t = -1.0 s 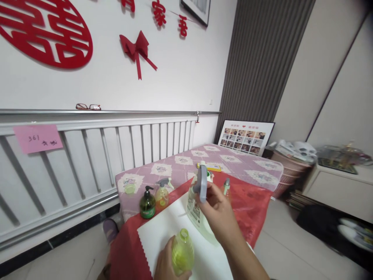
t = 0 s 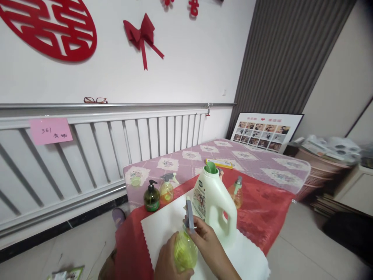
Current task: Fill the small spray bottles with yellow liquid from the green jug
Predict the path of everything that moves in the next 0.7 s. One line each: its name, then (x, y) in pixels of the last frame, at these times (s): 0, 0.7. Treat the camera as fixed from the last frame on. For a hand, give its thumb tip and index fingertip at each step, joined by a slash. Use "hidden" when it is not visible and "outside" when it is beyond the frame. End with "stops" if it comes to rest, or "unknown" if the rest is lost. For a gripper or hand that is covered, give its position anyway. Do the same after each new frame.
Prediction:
right hand: (186, 226)/(183, 220) (187, 234)/(184, 225)

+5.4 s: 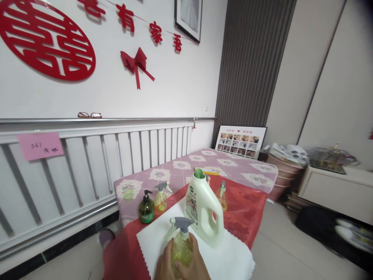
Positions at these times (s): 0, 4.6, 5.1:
yellow-green spray bottle body: (182, 250) (239, 211) (239, 211)
grey and green trigger spray head: (181, 226) (239, 195) (239, 195)

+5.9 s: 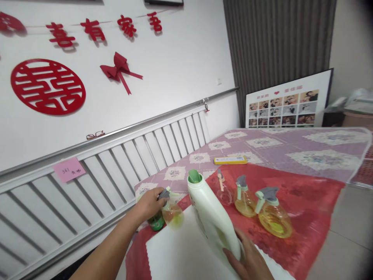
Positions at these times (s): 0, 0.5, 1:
yellow-green spray bottle body: (173, 215) (188, 274) (184, 271)
grey and green trigger spray head: (166, 194) (175, 242) hidden
left hand: (164, 199)/(164, 201) (177, 252)/(179, 234) unknown
right hand: (227, 245)/(228, 226) outside/(187, 255) outside/(186, 248)

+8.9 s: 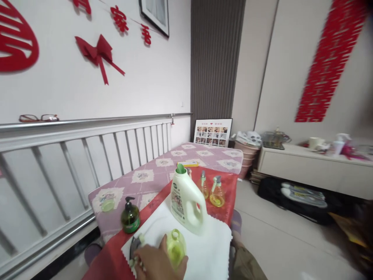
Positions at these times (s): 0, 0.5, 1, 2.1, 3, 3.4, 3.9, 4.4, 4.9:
large pale green jug: (186, 201) (186, 201) (186, 201) (204, 206) (222, 226) (224, 227) stops
yellow-green spray bottle body: hidden (176, 248) (176, 249) (174, 244) stops

